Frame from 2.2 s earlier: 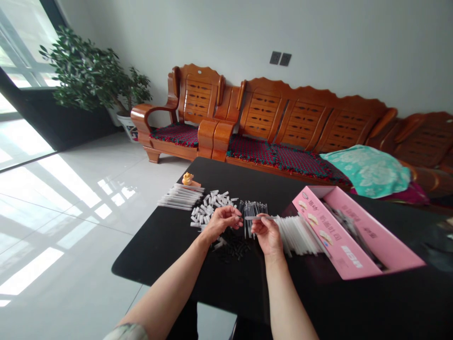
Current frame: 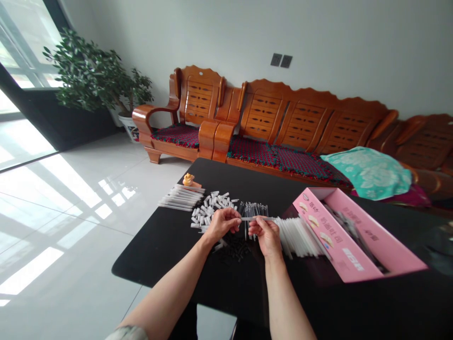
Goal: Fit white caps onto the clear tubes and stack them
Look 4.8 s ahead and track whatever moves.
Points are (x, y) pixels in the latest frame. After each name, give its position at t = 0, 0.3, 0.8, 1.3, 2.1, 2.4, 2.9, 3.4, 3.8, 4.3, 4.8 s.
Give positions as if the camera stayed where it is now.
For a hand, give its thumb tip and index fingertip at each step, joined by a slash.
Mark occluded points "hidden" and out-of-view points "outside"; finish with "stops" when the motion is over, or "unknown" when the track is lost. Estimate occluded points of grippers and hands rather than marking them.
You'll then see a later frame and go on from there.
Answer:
clear pen tube: (257, 219) (257, 219) (257, 218) (257, 218) (257, 219) (257, 218) (257, 219) (260, 219) (260, 221) (260, 221) (250, 225)
white pen cap: hidden hidden hidden hidden hidden hidden hidden hidden hidden (229, 220) (228, 207)
left hand: (242, 219)/(240, 218) (240, 216)/(237, 224) (241, 218)/(238, 223) (242, 220)/(239, 220) (241, 219)/(238, 223) (241, 218)/(238, 223) (241, 219)/(238, 222) (233, 211)/(233, 210) (229, 218)/(232, 218) (233, 222)/(233, 223) (229, 207)/(230, 206)
right hand: (258, 218)/(256, 218) (258, 218)/(256, 217) (259, 218)/(256, 217) (259, 218)/(256, 217) (259, 218)/(256, 217) (259, 218)/(256, 217) (258, 218)/(256, 217) (261, 218)/(257, 218) (261, 218)/(258, 221) (260, 219)/(257, 222) (252, 224)/(250, 209)

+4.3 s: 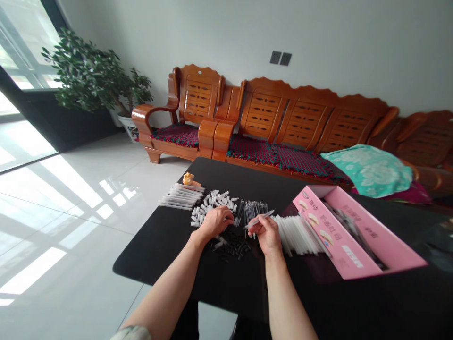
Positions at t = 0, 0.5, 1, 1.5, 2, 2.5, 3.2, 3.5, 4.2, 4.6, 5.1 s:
clear pen tube: (260, 219) (249, 223) (262, 215) (254, 216) (256, 219) (259, 220) (222, 191) (188, 188) (189, 189) hidden hidden
white pen cap: (229, 218) (227, 206) (229, 210) (234, 215) (237, 216) (244, 221) hidden hidden hidden hidden hidden
left hand: (233, 220)/(233, 222) (228, 205)/(229, 205) (231, 208)/(230, 209) (236, 212)/(234, 213) (238, 216)/(240, 217) (246, 221)/(247, 222) (210, 193)/(208, 194) (175, 184)/(176, 185) (176, 186)/(178, 184) (206, 200)/(209, 198) (221, 209)/(223, 210)
right hand: (259, 217)/(257, 220) (252, 222)/(249, 207) (264, 216)/(260, 212) (259, 216)/(255, 214) (257, 217)/(252, 216) (261, 217)/(257, 217) (264, 215)/(258, 209) (262, 216)/(257, 209) (270, 216)/(266, 213) (274, 228)/(274, 231) (268, 215)/(267, 219)

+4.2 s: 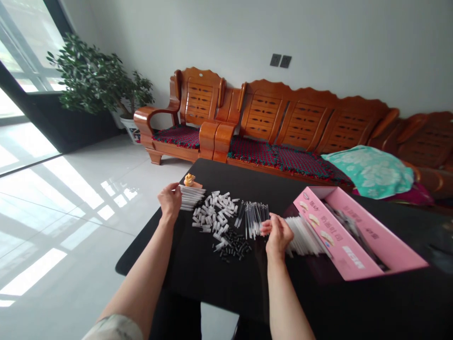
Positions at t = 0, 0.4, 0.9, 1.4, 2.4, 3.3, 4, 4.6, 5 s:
clear pen tube: hidden hidden (270, 215) (265, 218) (268, 218) (274, 217) (259, 219) (264, 218) (264, 218)
thin pen refill: hidden hidden hidden hidden (239, 208) (245, 219) hidden hidden hidden
left hand: (179, 187)/(180, 185) (208, 201)/(211, 199) (223, 210)/(224, 211) (244, 225)/(240, 221) (232, 218)/(234, 218) (230, 222)/(235, 223) (240, 219)/(240, 214) (241, 235)/(241, 236) (238, 226)/(241, 228)
right hand: (271, 217)/(267, 214) (276, 229)/(275, 233) (269, 216)/(268, 220) (262, 219)/(262, 223) (265, 218)/(265, 219) (273, 216)/(272, 217) (261, 220)/(259, 218) (265, 220)/(264, 216) (266, 220)/(264, 216)

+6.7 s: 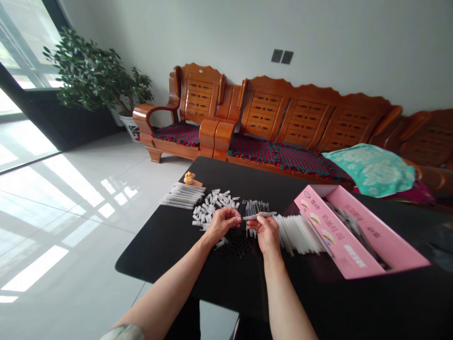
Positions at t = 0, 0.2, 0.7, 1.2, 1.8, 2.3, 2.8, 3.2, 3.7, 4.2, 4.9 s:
left hand: (243, 218)/(240, 220) (243, 218)/(240, 219) (241, 215)/(240, 215) (243, 221)/(240, 217) (242, 218)/(240, 217) (241, 216)/(240, 219) (241, 218)/(240, 223) (242, 220)/(240, 223) (226, 212)/(228, 212) (231, 217)/(232, 216) (222, 216)/(226, 214)

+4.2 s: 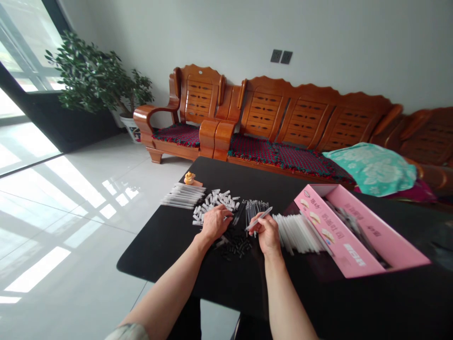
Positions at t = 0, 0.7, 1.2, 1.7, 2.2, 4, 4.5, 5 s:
clear pen tube: (259, 219) (255, 220) (253, 221) (260, 217) (260, 214) (191, 190) (188, 189) hidden
white pen cap: hidden hidden hidden (225, 208) (234, 216) hidden hidden hidden
left hand: (231, 216)/(232, 215) (222, 216)/(226, 214) (224, 215)/(226, 215) (227, 206)/(227, 209) (236, 216)/(236, 217) (183, 184)/(184, 185) (173, 186)/(173, 186) (204, 197)/(207, 193)
right hand: (259, 219)/(257, 218) (256, 218)/(253, 208) (255, 220)/(253, 207) (259, 218)/(257, 212) (261, 213)/(257, 212) (261, 213)/(257, 207) (268, 213)/(265, 210) (284, 220)/(282, 219)

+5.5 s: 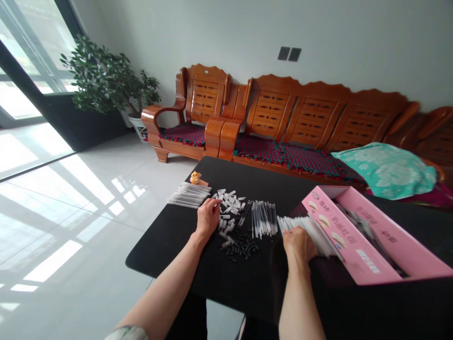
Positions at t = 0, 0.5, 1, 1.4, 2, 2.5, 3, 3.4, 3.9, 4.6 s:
clear pen tube: hidden (272, 220) (269, 220) (269, 220) (280, 216) (277, 216) (264, 223) (269, 226) (270, 223) (264, 218)
left hand: (218, 205)/(223, 202) (230, 216)/(233, 216) (246, 222)/(241, 220) (243, 218)/(243, 219) (232, 215)/(232, 216) (236, 217)/(236, 219) (243, 216)/(243, 211) (234, 216)/(235, 219) (235, 219)/(234, 219) (236, 210)/(237, 210)
right hand: (285, 231)/(288, 233) (276, 215)/(274, 219) (275, 213)/(273, 217) (275, 213)/(273, 216) (288, 215)/(287, 217) (285, 214)/(284, 216) (271, 216)/(268, 215) (269, 217)/(266, 211) (273, 215)/(270, 211) (270, 218)/(272, 216)

